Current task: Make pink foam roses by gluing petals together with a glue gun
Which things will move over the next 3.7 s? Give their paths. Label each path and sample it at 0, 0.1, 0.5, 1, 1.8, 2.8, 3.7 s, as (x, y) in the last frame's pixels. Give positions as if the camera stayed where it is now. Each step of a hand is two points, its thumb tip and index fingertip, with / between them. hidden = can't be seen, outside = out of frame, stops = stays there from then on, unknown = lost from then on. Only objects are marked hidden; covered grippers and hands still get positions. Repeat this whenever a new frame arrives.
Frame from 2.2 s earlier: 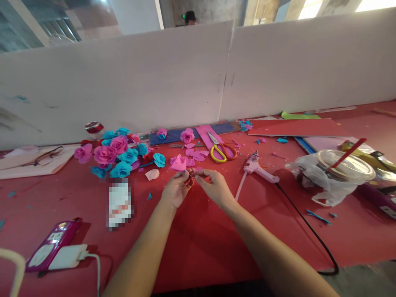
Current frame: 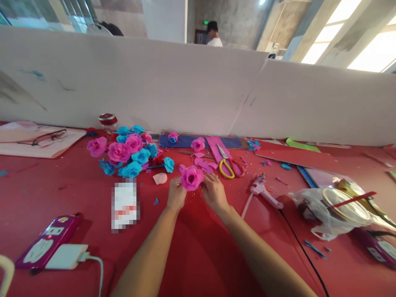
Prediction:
pink foam rose: (192, 177) (192, 177) (176, 165) (186, 173) hidden (188, 183) (182, 175)
blue foam rose with stem: (169, 165) (169, 165) (169, 165) (169, 165) (198, 171) (210, 180) (222, 168)
right hand: (202, 181)/(197, 184) (204, 182)/(198, 185) (191, 171)/(189, 173) unknown

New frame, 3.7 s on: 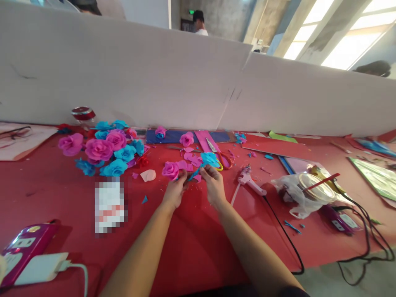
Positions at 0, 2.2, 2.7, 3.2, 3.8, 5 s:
pink foam rose: (171, 170) (153, 160) (168, 165) (157, 160) (150, 143) (161, 155)
blue foam rose with stem: (210, 160) (178, 138) (154, 136) stops
left hand: (189, 170)/(193, 176) (160, 166)/(164, 168) (164, 172)/(166, 166) (166, 169)/(169, 171) (162, 171)/(158, 162) (185, 173)/(189, 178)
right hand: (201, 168)/(202, 170) (176, 147)/(176, 148) (155, 141)/(157, 140) (162, 166)/(160, 165) (156, 150)/(152, 149) (191, 169)/(187, 166)

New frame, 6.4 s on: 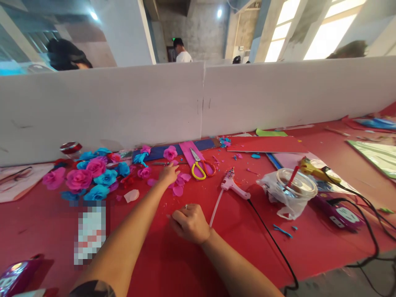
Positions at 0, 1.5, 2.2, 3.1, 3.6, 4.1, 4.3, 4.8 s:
bundle of thin metal wires: (163, 165) (174, 163) (162, 156) (179, 202) (142, 228) (119, 218) (150, 183) (182, 156)
single thin wire stem: hidden hidden hidden hidden (189, 193) (187, 208) (173, 212) (183, 218)
left hand: (178, 172)/(179, 166) (171, 162)/(174, 162) (150, 161)/(154, 161) (174, 218)/(175, 218) (135, 240)/(137, 240) (107, 242)/(109, 241) (140, 196)/(143, 197) (183, 162)/(185, 158)
right hand: (171, 217)/(178, 223) (169, 217)/(175, 225) (178, 202)/(182, 211) (199, 181)/(197, 184) (223, 177)/(221, 181) (218, 177)/(219, 180) (203, 182)/(206, 182) (198, 185)/(200, 189)

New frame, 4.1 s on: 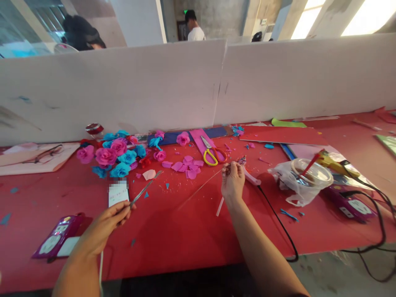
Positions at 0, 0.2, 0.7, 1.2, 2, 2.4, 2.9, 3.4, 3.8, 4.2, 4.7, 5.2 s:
bundle of thin metal wires: (142, 191) (168, 164) (195, 142) (191, 146) stops
single thin wire stem: (201, 187) (189, 190) (198, 195) (182, 218) (175, 202) (175, 204) (173, 211) (176, 206) (177, 210) (176, 208) (176, 205) (177, 204)
small pink foam petal: hidden hidden hidden hidden hidden hidden hidden hidden (191, 177) (182, 178) stops
left hand: (136, 207)/(135, 208) (160, 174)/(162, 175) (196, 148)/(198, 144) (200, 187)/(201, 183) (177, 176)/(175, 175) (175, 178)/(174, 175) (177, 180)/(177, 176) (178, 177)/(180, 176) (187, 178)/(184, 177) (186, 178)/(182, 178) (184, 177)/(178, 178) (187, 180)/(183, 177)
right hand: (232, 162)/(233, 165) (218, 166)/(220, 166) (212, 169)/(213, 173) (201, 176)/(200, 182) (198, 165)/(197, 159) (195, 175)/(192, 174) (197, 171)/(196, 171) (202, 167)/(202, 167) (196, 169)/(196, 172) (189, 169)/(188, 177) (188, 175)/(189, 177) (188, 177)/(188, 178)

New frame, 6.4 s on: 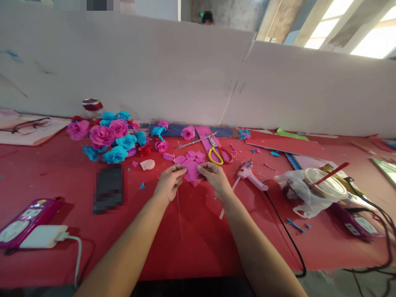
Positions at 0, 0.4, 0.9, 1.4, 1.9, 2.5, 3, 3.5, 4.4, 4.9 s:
small pink foam petal: (192, 170) (184, 172) (194, 170) (192, 169) (200, 182) (204, 195) stops
pink hot glue gun: (249, 174) (249, 174) (249, 174) (249, 174) (247, 172) (259, 178) (229, 205) (226, 202) (227, 203) (230, 207)
left hand: (188, 171)/(184, 168) (185, 172)/(182, 170) (194, 172)/(190, 172) (193, 172)/(190, 167) (200, 185)/(195, 183) (202, 193)/(201, 193) stops
right hand: (197, 165)/(199, 170) (212, 167)/(211, 166) (196, 175)/(197, 172) (194, 171)/(194, 170) (251, 182)/(249, 178) (254, 186)/(255, 182) (225, 214)/(219, 200) (221, 211)/(217, 199) (221, 212)/(217, 202) (223, 215)/(219, 203)

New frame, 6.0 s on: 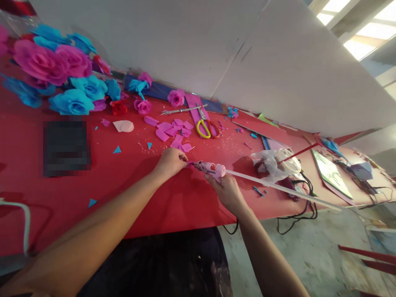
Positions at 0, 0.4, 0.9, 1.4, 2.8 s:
pink hot glue gun: (213, 170) (214, 174) (234, 168) (234, 169) (247, 176)
right hand: (207, 176)/(206, 177) (208, 181)/(211, 188) (237, 174)/(229, 171) (231, 190)/(229, 175) (239, 188)/(231, 181)

